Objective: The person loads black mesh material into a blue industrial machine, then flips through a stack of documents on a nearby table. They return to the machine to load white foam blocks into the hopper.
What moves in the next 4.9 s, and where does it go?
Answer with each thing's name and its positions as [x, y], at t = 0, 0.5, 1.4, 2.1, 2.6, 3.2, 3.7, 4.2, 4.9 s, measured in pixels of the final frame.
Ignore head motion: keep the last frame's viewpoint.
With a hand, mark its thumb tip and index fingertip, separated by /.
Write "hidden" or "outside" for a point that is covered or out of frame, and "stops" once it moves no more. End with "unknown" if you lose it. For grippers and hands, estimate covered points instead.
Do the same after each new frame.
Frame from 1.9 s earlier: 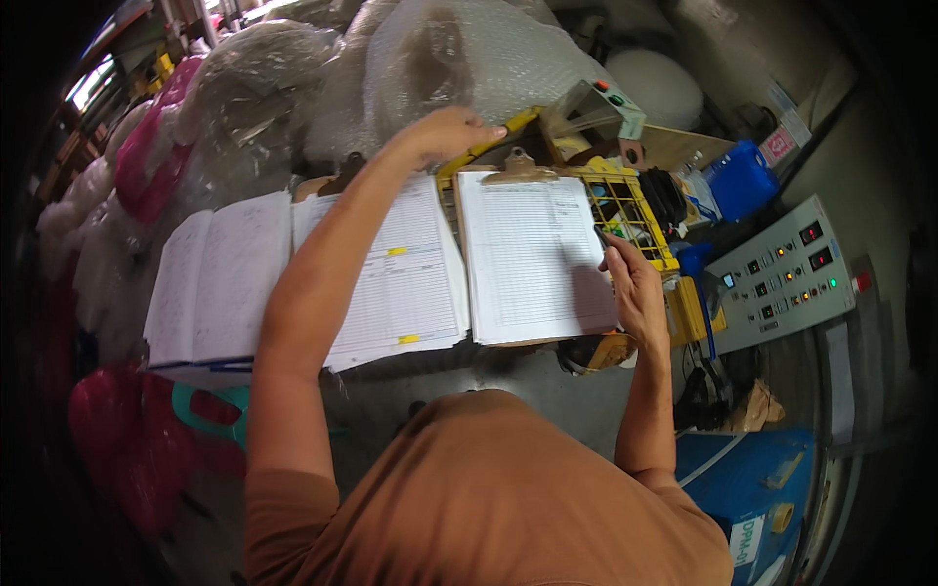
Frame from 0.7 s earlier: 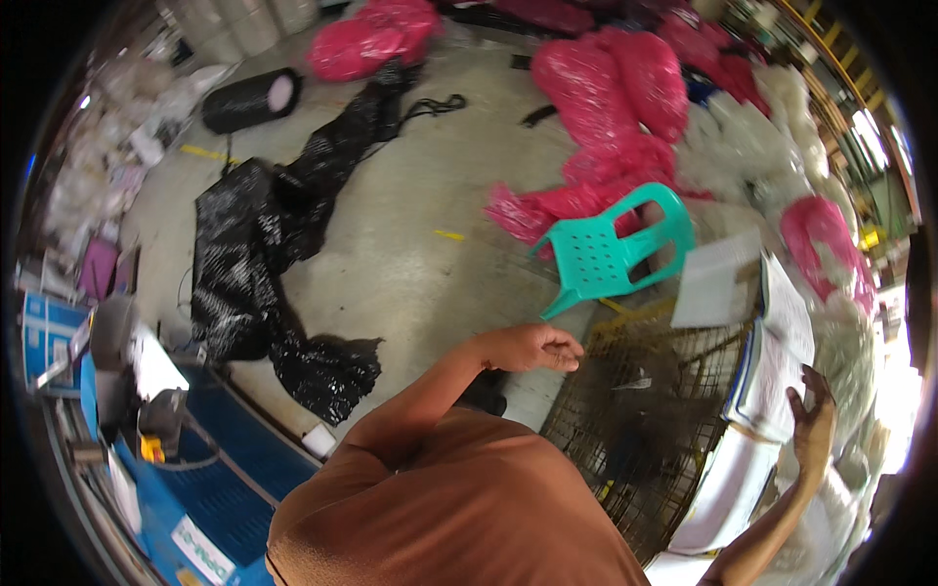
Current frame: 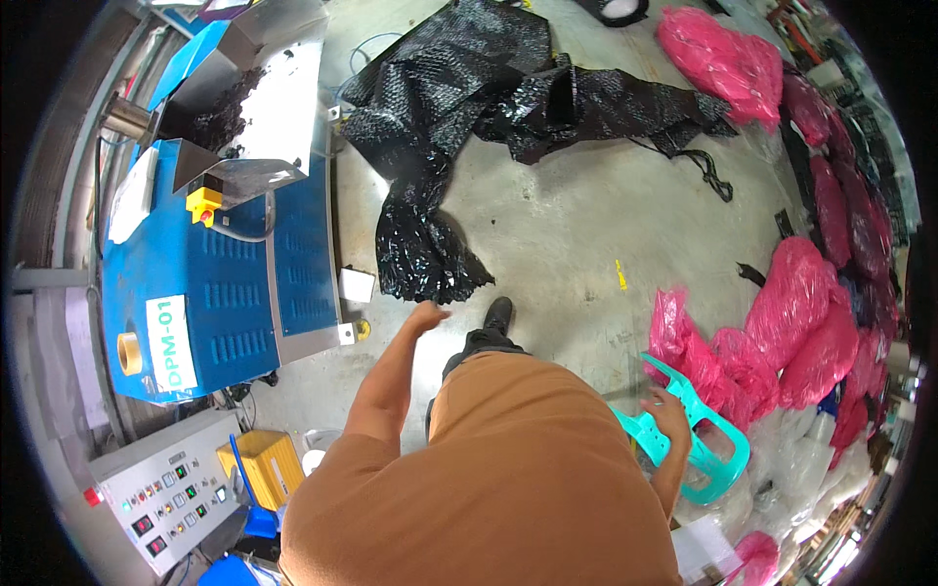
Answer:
black bubble wrap sheet: [462, 88] [462, 88] [462, 88] [462, 88] [449, 148] [452, 145] [454, 89] [491, 27] outside
left hand: [453, 314]/[442, 315] [444, 322]/[438, 328] [334, 132]/[290, 131] [312, 151]/[280, 130] unknown
right hand: [645, 404]/[654, 391] [635, 273]/[639, 268] [509, 153]/[511, 152] [457, 176]/[461, 177] [429, 189]/[439, 190] [428, 192]/[430, 191] [450, 74]/[439, 77] outside outside

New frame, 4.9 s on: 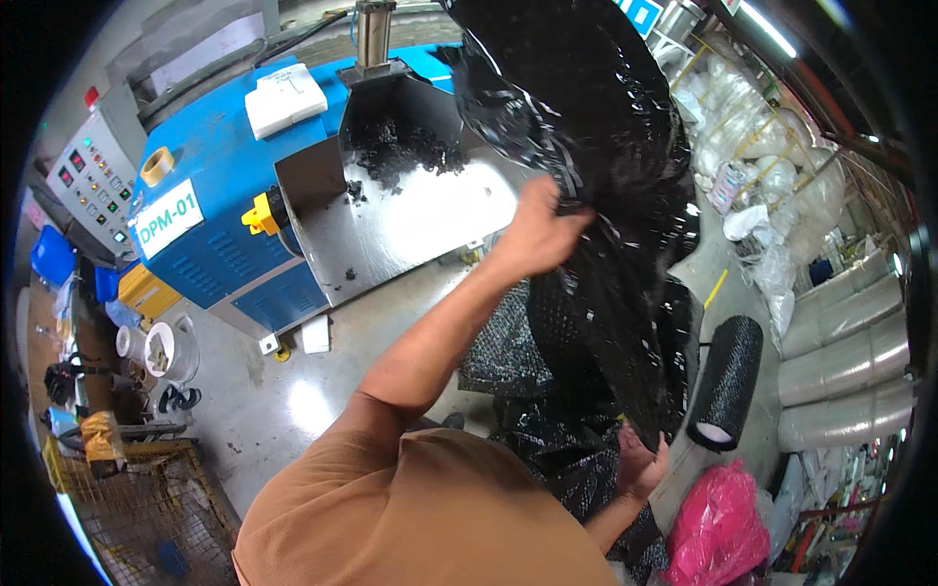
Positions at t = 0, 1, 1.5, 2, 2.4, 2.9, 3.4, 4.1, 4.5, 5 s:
black bubble wrap sheet: [608, 234] [439, 211] [432, 191] [431, 191] [450, 219] [442, 221] [432, 199] [443, 208] [442, 197] [443, 208]
white foam block: [286, 100] [286, 100] [276, 98] [395, 21] [427, 121] [392, 148] [440, 130] [444, 122] [440, 89] [385, 110]
left hand: [585, 213]/[593, 188] [386, 221]/[393, 222] [396, 223]/[394, 219] [393, 233]/[390, 231] [383, 199]/[381, 195] [373, 180]/[364, 187] [393, 160]/[381, 159] [400, 151]/[399, 137] [389, 189]/[389, 157] [411, 191]/[376, 163]
right hand: [662, 437]/[648, 418] [473, 203]/[473, 205] [297, 121]/[284, 103] [448, 26]/[441, 13] [466, 139]/[457, 123] [410, 162]/[417, 145] [456, 154]/[463, 138] [455, 132]/[466, 124] [484, 95]/[470, 75] [408, 134]/[402, 100]

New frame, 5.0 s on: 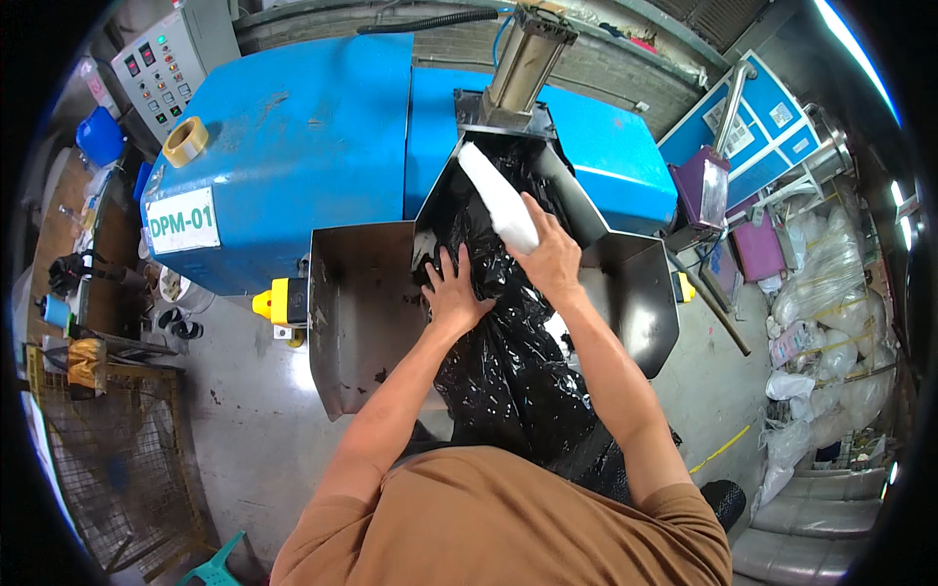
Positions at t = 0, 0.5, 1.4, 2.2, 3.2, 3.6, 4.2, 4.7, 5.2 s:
black bubble wrap sheet: [513, 352] [504, 347] [506, 352] [501, 360] [512, 354] [515, 332] stops
white foam block: [498, 198] [487, 181] [565, 237] [510, 209] [537, 210] [525, 231] [498, 194] [488, 167] [501, 214]
left hand: [487, 303]/[460, 247] [484, 276]/[461, 239] [466, 262]/[456, 255] [477, 229]/[449, 209] [505, 285]/[478, 263] [486, 264]/[463, 240] [480, 231]/[474, 220] [478, 319]/[471, 289] [483, 296]/[479, 273]
right hand: [514, 241]/[527, 192] [507, 225]/[512, 179] [572, 261]/[584, 262] [520, 229]/[527, 218] [551, 237]/[564, 225] [556, 261]/[558, 228] [510, 214]/[512, 184] [514, 187]/[509, 165] [507, 244]/[500, 226]

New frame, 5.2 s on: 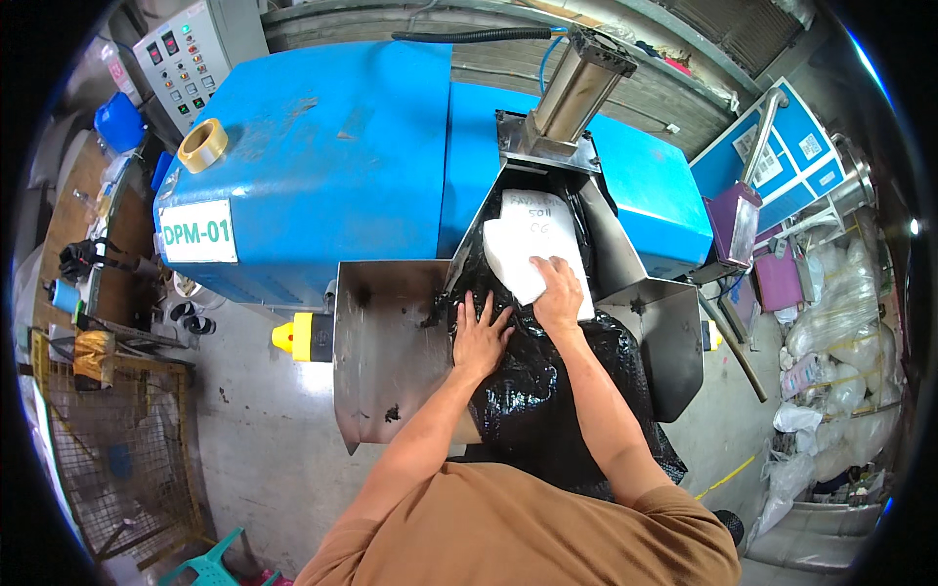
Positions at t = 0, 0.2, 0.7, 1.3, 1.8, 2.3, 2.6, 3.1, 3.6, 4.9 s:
black bubble wrap sheet: [535, 374] [533, 370] [547, 351] [522, 374] [552, 383] [541, 401] [499, 402] [531, 410] [526, 381] [539, 404]
white foam block: [536, 246] [533, 239] [613, 277] [399, 157] [399, 157] [399, 157] [399, 157] [399, 157] [396, 122] [537, 268]
left hand: [512, 330]/[509, 306] [516, 319]/[513, 298] [504, 324]/[505, 300] [487, 394]/[473, 364] [514, 408]/[464, 351] [513, 417]/[512, 396] [464, 351]/[437, 297] [509, 372]/[529, 337] [479, 371]/[500, 342] [481, 363]/[499, 331]
right hand: [541, 280]/[536, 262] [543, 266]/[533, 249] [621, 335]/[638, 311] [389, 284]/[405, 184] [602, 370]/[643, 353] [582, 381]/[578, 371] [526, 403]/[538, 377] [551, 333]/[574, 307] [403, 162]/[382, 135] [561, 295]/[552, 261]

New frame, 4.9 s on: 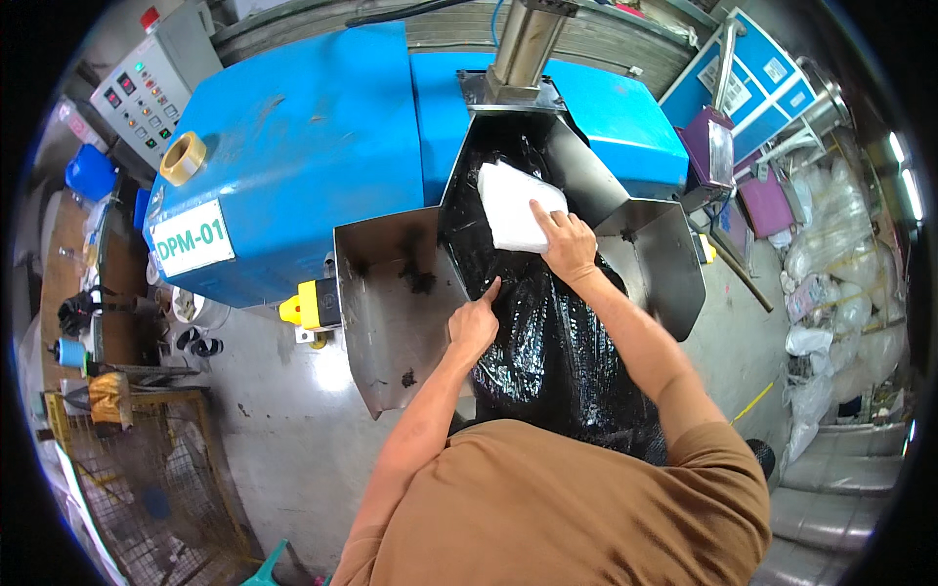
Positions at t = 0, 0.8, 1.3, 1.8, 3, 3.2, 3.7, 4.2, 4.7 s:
black bubble wrap sheet: [550, 344] [546, 337] [557, 321] [583, 328] [567, 335] [567, 335] [567, 335] [567, 335] [598, 341]
white foam block: [520, 207] [509, 155] [522, 148] [542, 210] [500, 208] [497, 206] [497, 197] [502, 208] [511, 251]
left hand: [485, 312]/[497, 278] [486, 317]/[499, 278] [488, 308]/[501, 277] [578, 230]/[578, 208] [494, 265]/[476, 265] [485, 229]/[463, 236] [489, 212]/[479, 225] [480, 228]/[466, 242] [468, 287]/[450, 281]
right hand: [549, 229]/[534, 198] [528, 175]/[525, 143] [538, 147]/[535, 123] [586, 221]/[562, 195] [517, 226]/[505, 216] [515, 226]/[503, 215] [513, 220]/[505, 208] [523, 247]/[511, 222] [526, 368]/[535, 342]

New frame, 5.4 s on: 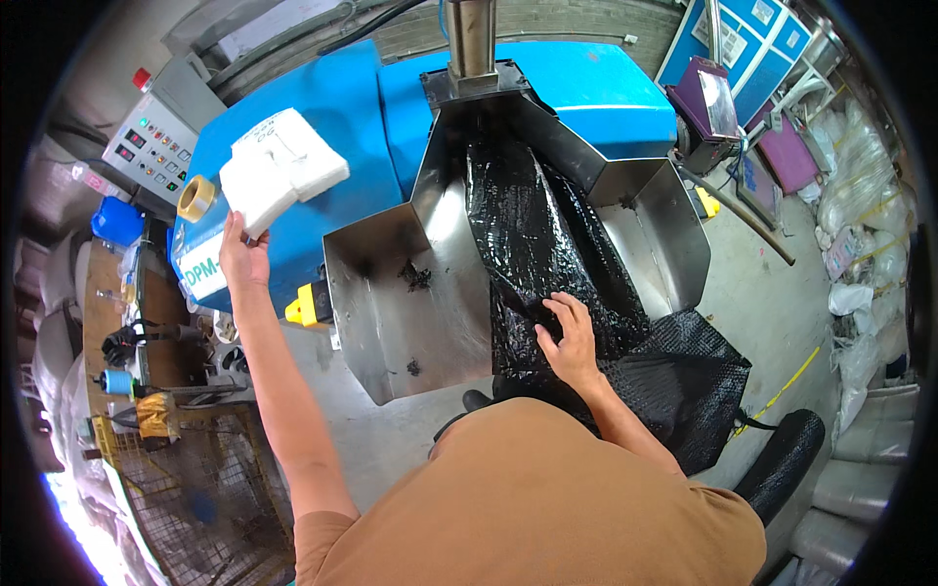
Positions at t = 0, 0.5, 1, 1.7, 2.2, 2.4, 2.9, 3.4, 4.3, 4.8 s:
black bubble wrap sheet: [579, 300] [575, 309] [632, 369] [645, 387] stops
white foam block: [280, 168] [266, 149] [266, 149] [266, 149] hidden hidden hidden hidden hidden hidden
left hand: [235, 212]/[237, 206] [221, 197]/[214, 202] [265, 272]/[282, 219] [463, 482]/[522, 400] outside/[551, 577] outside/[549, 584] [520, 507]/[522, 495] [554, 526]/[546, 521] [562, 578]/[562, 573] outside
right hand: [542, 328]/[549, 303] [569, 296]/[579, 276] [582, 373]/[601, 362] [499, 504]/[481, 509] [464, 547]/[449, 540] [462, 565]/[448, 551] [467, 581]/[452, 567] outside outside outside

